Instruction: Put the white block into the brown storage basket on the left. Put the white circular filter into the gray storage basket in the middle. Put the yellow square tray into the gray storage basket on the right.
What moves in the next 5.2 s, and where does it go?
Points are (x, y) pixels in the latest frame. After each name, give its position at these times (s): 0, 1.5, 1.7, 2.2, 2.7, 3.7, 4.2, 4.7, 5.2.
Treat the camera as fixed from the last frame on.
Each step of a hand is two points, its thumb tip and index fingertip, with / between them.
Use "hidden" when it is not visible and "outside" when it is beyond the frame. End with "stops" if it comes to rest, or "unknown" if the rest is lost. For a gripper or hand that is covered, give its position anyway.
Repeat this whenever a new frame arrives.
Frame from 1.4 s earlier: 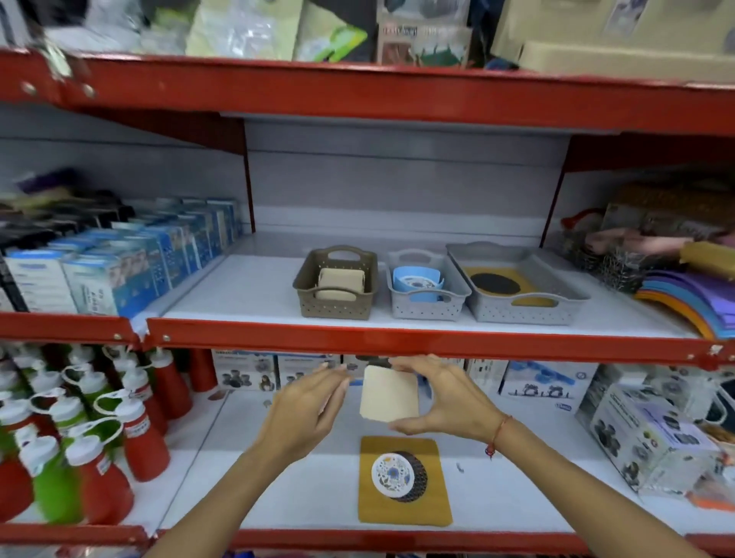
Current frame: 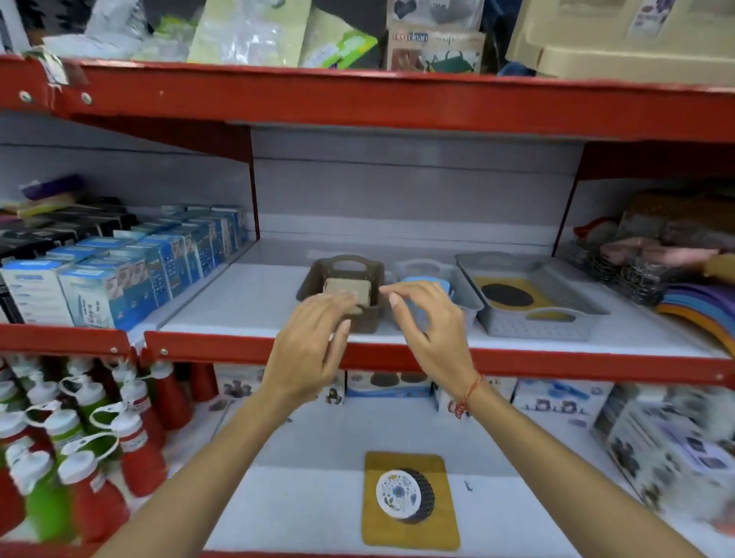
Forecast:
white circular filter: (399, 494) (423, 466) (436, 436) (450, 288) (423, 294) stops
yellow square tray with black mesh: (410, 499) (410, 499) (410, 499) (410, 499) (410, 499) (410, 499) (413, 494) (425, 475) (547, 511)
left hand: (347, 317)/(356, 296) (387, 481)/(380, 493) (401, 439)/(399, 435) (412, 301)/(402, 291) (410, 304)/(390, 306) (380, 461)/(386, 455) (385, 508)/(360, 494) (403, 505)/(378, 474) (451, 515)/(452, 449)
right hand: (397, 297)/(386, 291) (414, 493)/(422, 433) (429, 471)/(432, 400) (438, 307)/(454, 268) (421, 289)/(432, 303) (452, 476)/(446, 464) (430, 509)/(444, 491) (435, 499)/(457, 460) (525, 535)/(518, 433)

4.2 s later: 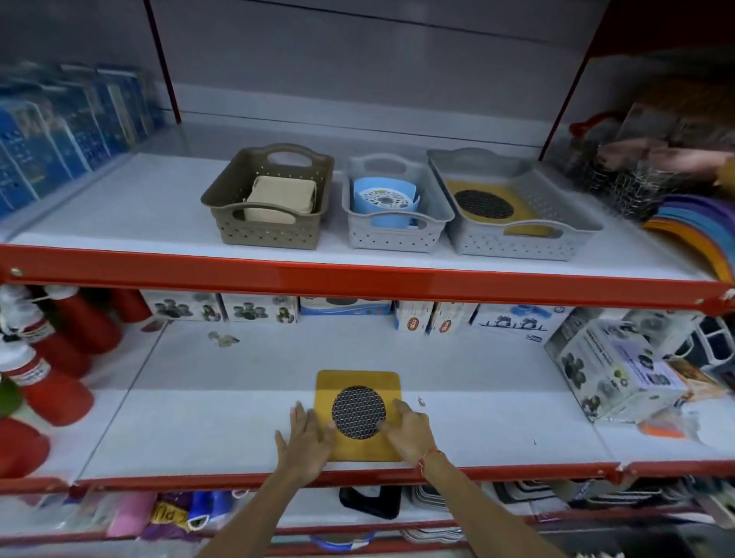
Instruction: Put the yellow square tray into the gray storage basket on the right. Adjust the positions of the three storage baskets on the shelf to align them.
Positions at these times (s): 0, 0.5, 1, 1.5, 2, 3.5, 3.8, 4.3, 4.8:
yellow square tray with black mesh: (358, 414) (370, 415) hidden outside (581, 165) (495, 198) stops
left hand: (332, 422)/(309, 407) (347, 425)/(324, 393) (379, 482)/(387, 404) (542, 258)/(519, 247) (520, 177)/(491, 193) (408, 99)/(370, 145) (425, 103)/(363, 117) (402, 69)/(369, 103) (372, 59)/(348, 104)
right hand: (378, 421)/(395, 402) (381, 419)/(408, 378) (468, 497)/(476, 371) (637, 293)/(605, 245) (577, 184)/(561, 174) (437, 136)/(424, 136) (409, 140)/(399, 151) (417, 136)/(412, 146) (412, 96)/(411, 107)

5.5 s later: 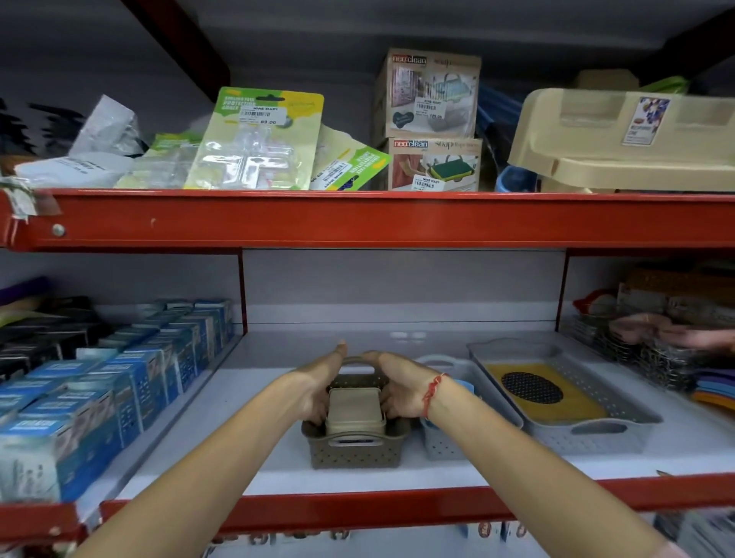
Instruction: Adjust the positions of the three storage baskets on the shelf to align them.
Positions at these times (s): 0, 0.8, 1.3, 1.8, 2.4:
brown storage basket: (356, 420) (359, 418) (369, 433) (369, 432) (372, 441)
small gray storage basket: (465, 408) (462, 412) (481, 428) (490, 432) (497, 444)
large gray storage basket: (557, 397) (557, 397) (557, 397) (557, 397) (570, 408)
left hand: (353, 336)/(338, 372) (396, 442)/(404, 435) (412, 465)/(417, 452) (416, 463)/(420, 452) (473, 478)/(452, 442)
right hand: (356, 361)/(348, 379) (439, 439)/(427, 436) (467, 467)/(440, 454) (458, 468)/(444, 460) (560, 433)/(547, 432)

